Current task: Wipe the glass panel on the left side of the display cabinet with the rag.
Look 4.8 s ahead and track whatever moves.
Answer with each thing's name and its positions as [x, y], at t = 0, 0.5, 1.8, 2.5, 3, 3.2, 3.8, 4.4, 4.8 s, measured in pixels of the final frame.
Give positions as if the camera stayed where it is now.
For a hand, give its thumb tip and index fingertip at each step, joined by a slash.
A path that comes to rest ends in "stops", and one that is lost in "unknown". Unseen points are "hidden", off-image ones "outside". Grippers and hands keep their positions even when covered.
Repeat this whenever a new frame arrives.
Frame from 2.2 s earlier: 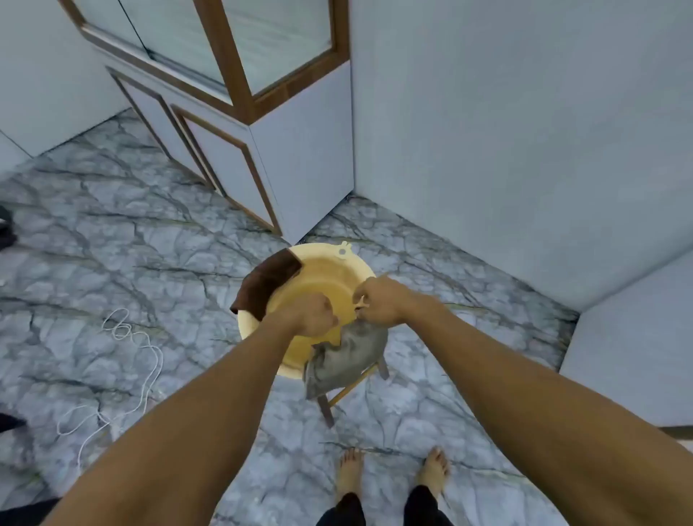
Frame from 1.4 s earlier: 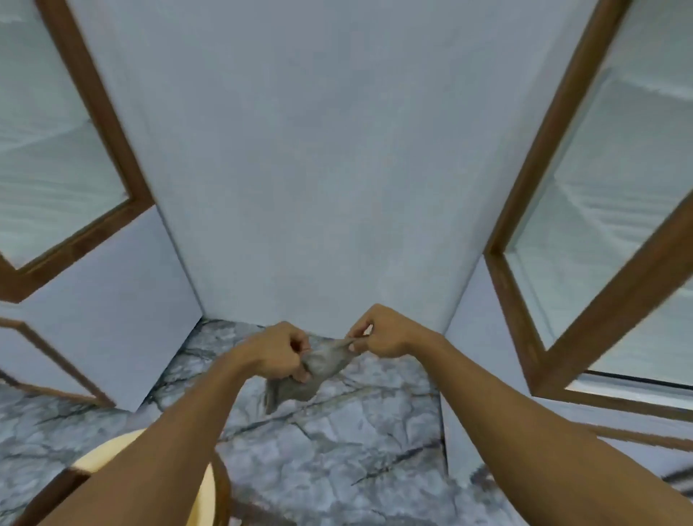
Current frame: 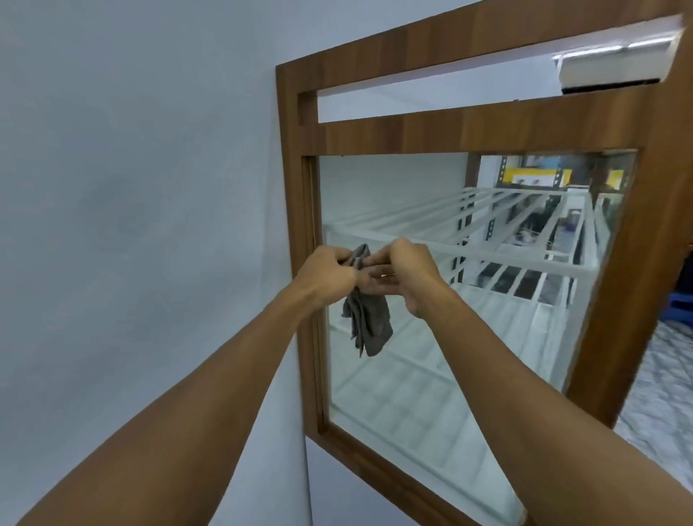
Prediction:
grey rag: [367, 309] [357, 231] [335, 179] [384, 180] [471, 178] [455, 181] [575, 182] stops
left hand: [368, 282]/[364, 281] [348, 206]/[336, 170] [363, 183]/[340, 164] [406, 200]/[390, 167] [503, 218]/[486, 165] [483, 202]/[464, 164] [614, 226]/[612, 167] [606, 226]/[607, 168] [602, 219]/[604, 165]
right hand: [375, 265]/[363, 266] [369, 196]/[368, 189] [409, 221]/[424, 179] [465, 219]/[476, 173] [517, 221]/[526, 171] [559, 223]/[581, 167] [653, 224]/[681, 167] [636, 223]/[673, 168] [637, 223]/[672, 170]

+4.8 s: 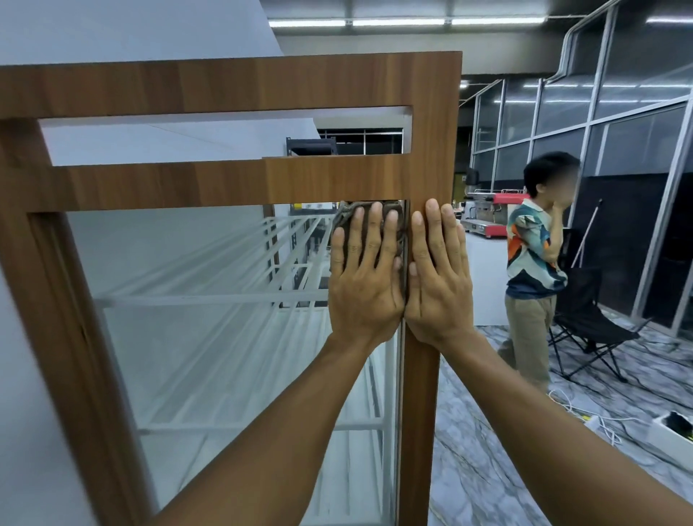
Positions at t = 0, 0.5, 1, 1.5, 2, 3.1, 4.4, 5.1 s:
grey rag: [368, 224] [307, 229] [207, 240] [85, 249] [197, 248] [373, 243] [178, 284] [153, 291]
left hand: [394, 254]/[385, 211] [332, 261]/[328, 218] [233, 278]/[225, 233] [120, 269]/[88, 229] [225, 285]/[209, 242] [394, 284]/[394, 240] [211, 316]/[197, 274] [184, 325]/[171, 285]
right hand: [415, 255]/[424, 214] [363, 252]/[377, 206] [253, 259]/[255, 215] [198, 271]/[190, 229] [264, 274]/[260, 231] [418, 273]/[423, 233] [219, 305]/[228, 264] [208, 312]/[207, 271]

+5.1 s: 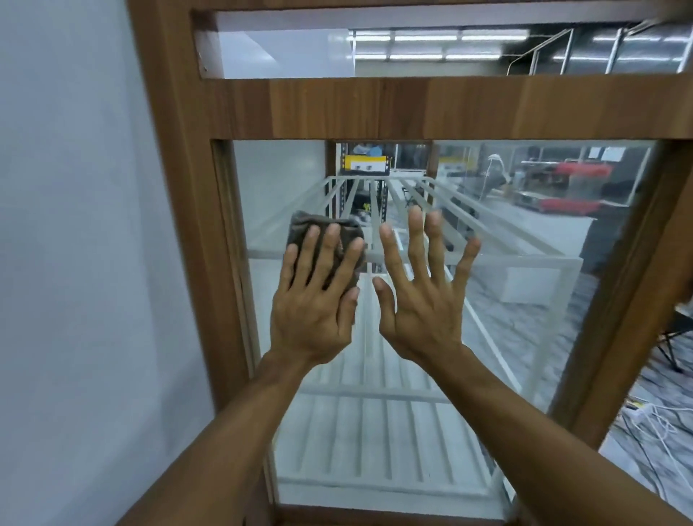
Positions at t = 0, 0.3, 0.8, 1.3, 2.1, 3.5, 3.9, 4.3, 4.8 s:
grey rag: [325, 241] [378, 236] [570, 233] [584, 273] [556, 341] [279, 331] [314, 345] [357, 346] [485, 371]
left hand: [353, 281]/[350, 235] [424, 267]/[406, 219] [604, 277]/[607, 225] [607, 318]/[616, 272] [562, 373]/[586, 324] [306, 346]/[282, 304] [349, 358]/[329, 317] [391, 360]/[378, 319] [506, 394]/[519, 357]
right hand: [381, 269]/[391, 221] [468, 279]/[473, 235] [633, 291]/[662, 244] [633, 304]/[662, 260] [592, 375]/[624, 329] [392, 345]/[407, 302] [409, 378]/[412, 329] [441, 384]/[451, 339] [513, 403]/[530, 357]

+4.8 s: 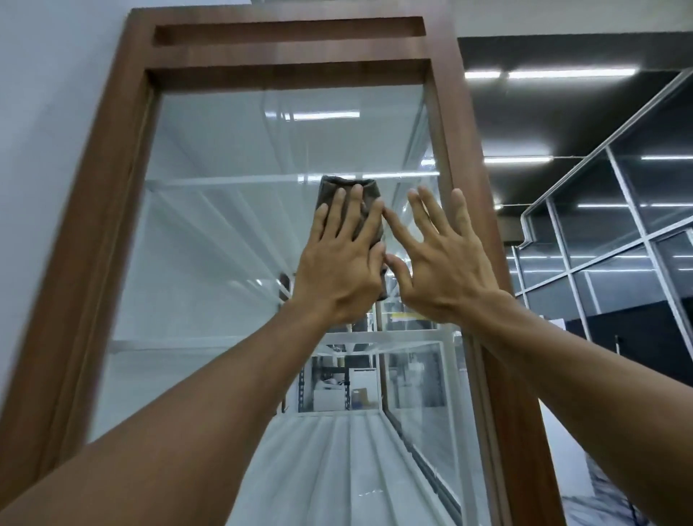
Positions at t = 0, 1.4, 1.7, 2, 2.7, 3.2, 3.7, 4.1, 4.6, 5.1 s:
grey rag: [350, 213] [362, 238] [279, 242] [176, 255] [156, 280] [286, 268] [420, 262] [396, 285] [374, 286] [305, 330]
left hand: [380, 241]/[376, 192] [388, 268]/[385, 218] [305, 272]/[303, 221] [205, 280]/[198, 229] [181, 310]/[179, 255] [326, 300]/[311, 244] [451, 301]/[439, 245] [423, 332]/[418, 276] [411, 325]/[395, 267] [320, 383]/[327, 324]
right hand: [390, 249]/[390, 200] [396, 263]/[401, 214] [345, 272]/[359, 222] [293, 293]/[306, 239] [214, 314]/[226, 260] [367, 311]/[361, 260] [468, 301]/[472, 241] [472, 308]/[477, 255] [437, 348]/[448, 292] [348, 360]/[354, 305]

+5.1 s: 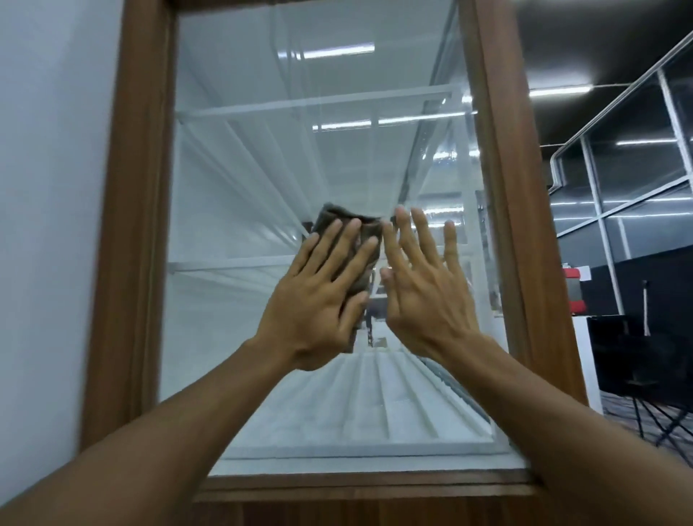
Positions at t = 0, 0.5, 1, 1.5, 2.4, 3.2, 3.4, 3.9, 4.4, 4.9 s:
grey rag: [344, 241] [198, 236] [202, 260] [340, 250] [457, 272] [370, 281] [334, 311] [194, 305] [204, 337] [335, 310]
left hand: [360, 288]/[364, 235] [235, 261]/[217, 214] [243, 287]/[217, 238] [378, 284]/[362, 230] [500, 311]/[481, 256] [407, 317]/[390, 263] [355, 357]/[353, 302] [236, 325]/[207, 279] [245, 369]/[221, 316] [376, 353]/[358, 295]
right hand: [386, 266]/[389, 217] [301, 282]/[298, 229] [298, 283]/[299, 234] [395, 287]/[389, 239] [523, 314]/[530, 259] [435, 342]/[442, 287] [396, 338]/[406, 283] [288, 345]/[291, 290] [306, 365]/[294, 315] [388, 351]/[387, 300]

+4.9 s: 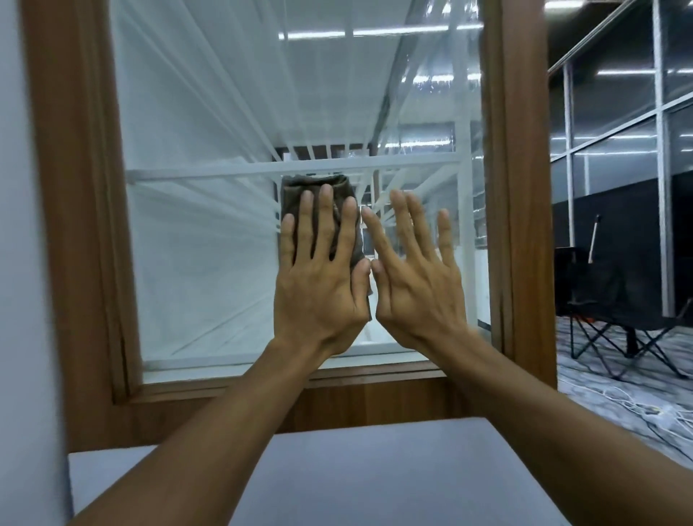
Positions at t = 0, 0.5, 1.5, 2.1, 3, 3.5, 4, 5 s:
grey rag: [319, 214] [432, 207] [442, 334] [464, 264] [395, 325] [251, 352] [183, 356] outside
left hand: [362, 256]/[344, 198] [465, 254]/[458, 196] [430, 369]/[455, 341] [480, 310]/[476, 251] [388, 378]/[414, 336] [236, 394]/[266, 357] [220, 388]/[201, 344] outside
right hand: [374, 254]/[373, 204] [472, 252]/[483, 194] [489, 359]/[504, 298] [495, 358]/[519, 303] [400, 367]/[419, 298] [273, 384]/[293, 307] [274, 380]/[294, 305] outside

